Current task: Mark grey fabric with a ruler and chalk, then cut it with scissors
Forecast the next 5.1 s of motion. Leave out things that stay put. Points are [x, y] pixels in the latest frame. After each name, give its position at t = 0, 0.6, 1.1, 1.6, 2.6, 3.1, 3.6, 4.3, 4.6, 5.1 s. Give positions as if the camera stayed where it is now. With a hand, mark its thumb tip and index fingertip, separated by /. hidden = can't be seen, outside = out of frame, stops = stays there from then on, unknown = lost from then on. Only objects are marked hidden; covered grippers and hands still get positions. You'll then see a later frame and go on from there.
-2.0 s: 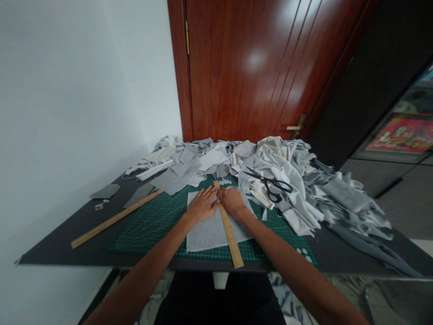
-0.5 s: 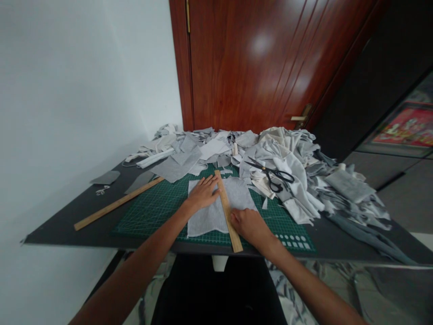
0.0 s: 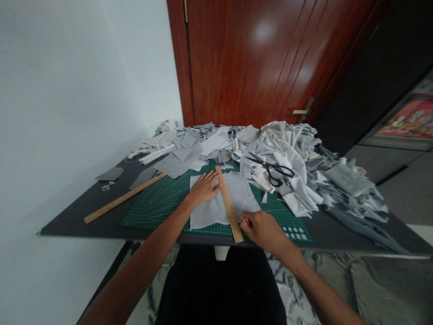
right hand: [242, 220]/[245, 230] [227, 172]/[230, 179] [228, 167]/[232, 175] [232, 169]/[230, 175] [224, 173]/[226, 175] [227, 184]/[230, 186] [235, 200]/[237, 204] [234, 189]/[235, 193] [224, 176]/[228, 178] [221, 169]/[224, 171]

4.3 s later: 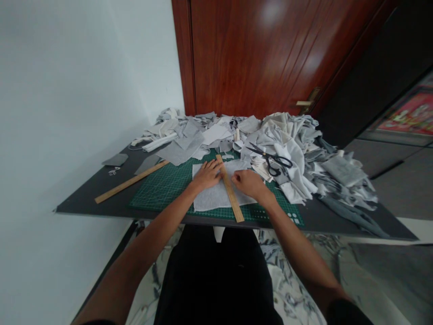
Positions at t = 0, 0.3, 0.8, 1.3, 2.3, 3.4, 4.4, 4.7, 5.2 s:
wooden ruler: [229, 187] [229, 187] [229, 187] [229, 187] [225, 189] [196, 183] stops
black tailor's scissors: [269, 158] [269, 158] [269, 158] [269, 158] [269, 158] [267, 159] [274, 250] [261, 234] [252, 228]
left hand: [221, 174]/[223, 164] [222, 173]/[221, 163] [221, 174]/[220, 163] [221, 173]/[221, 163] [224, 176]/[227, 178] [227, 201]/[234, 196] [230, 201]/[229, 206] stops
right hand: [233, 177]/[235, 181] [224, 166]/[227, 168] [221, 159]/[224, 161] [227, 175]/[230, 179] [255, 165]/[256, 156] [272, 163]/[274, 165] [291, 260]/[280, 279] [270, 237]/[262, 255] [257, 232]/[252, 250]

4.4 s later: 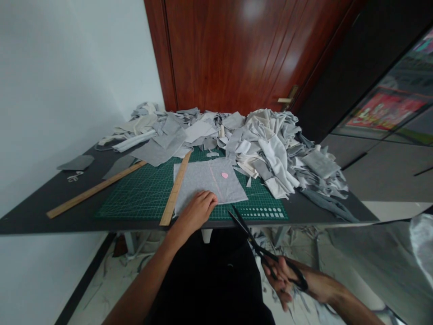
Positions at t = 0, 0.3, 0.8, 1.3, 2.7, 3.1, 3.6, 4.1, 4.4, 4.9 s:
black tailor's scissors: [261, 251] [248, 235] [239, 230] [234, 231] [238, 232] [235, 214] [226, 206] stops
right hand: [278, 259]/[268, 279] [257, 238]/[250, 256] [244, 234]/[239, 251] [238, 240]/[241, 256] [247, 231]/[240, 256] [241, 205]/[237, 234] [232, 197]/[229, 223] [228, 204]/[227, 224] [225, 206]/[227, 225] [226, 210]/[230, 227]

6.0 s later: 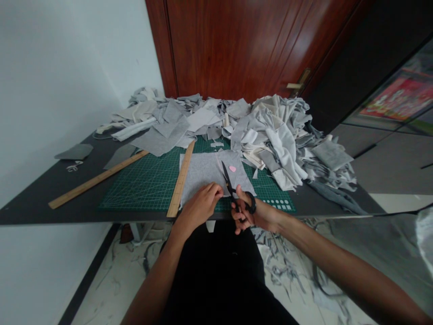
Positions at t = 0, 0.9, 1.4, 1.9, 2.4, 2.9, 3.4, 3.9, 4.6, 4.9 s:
black tailor's scissors: [232, 190] [226, 180] [226, 180] [226, 181] [226, 179] [224, 172] stops
right hand: [237, 183]/[233, 209] [223, 174]/[228, 193] [221, 179]/[230, 193] [219, 183]/[226, 196] [225, 170]/[229, 193] [220, 161]/[223, 181] [216, 163]/[225, 180] [214, 165]/[225, 179] stops

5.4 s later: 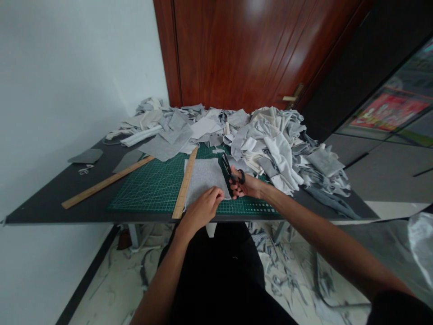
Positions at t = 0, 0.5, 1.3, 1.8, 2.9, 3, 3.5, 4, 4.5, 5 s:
black tailor's scissors: [231, 174] [234, 165] [252, 133] [258, 134] [251, 145] stops
narrow grey fabric offcut: [242, 170] [246, 174] [246, 174] [246, 174] [246, 174] [246, 174] [243, 163] [247, 77] hidden hidden
right hand: [228, 164]/[231, 182] [231, 165]/[235, 178] [247, 134]/[248, 145] [251, 137]/[252, 147] [250, 149]/[250, 145] [242, 157]/[241, 154] [244, 144]/[247, 155] [259, 92]/[249, 106] [224, 180]/[219, 173] [232, 177]/[226, 174]

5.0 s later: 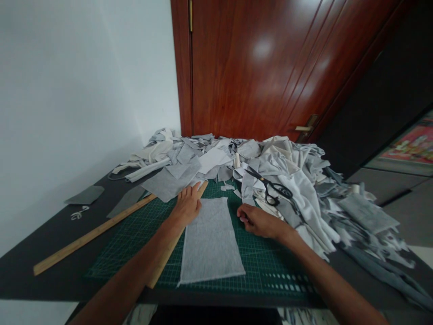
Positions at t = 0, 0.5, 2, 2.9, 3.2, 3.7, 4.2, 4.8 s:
wooden ruler: [181, 230] [181, 230] [182, 230] [183, 230] [185, 232] [200, 228] [197, 227] [195, 212]
pink tailor's chalk: [243, 215] [239, 172] hidden hidden hidden hidden hidden hidden
grey fabric panel: [210, 239] [210, 239] hidden [249, 145] stops
left hand: [197, 200]/[200, 184] [200, 203]/[201, 184] [201, 202]/[204, 186] [202, 203]/[208, 193] [207, 205]/[211, 193] [218, 207]/[215, 200] [220, 204]/[216, 198] [201, 189]/[200, 186]
right hand: [247, 225]/[239, 220] [240, 172]/[238, 163] unknown

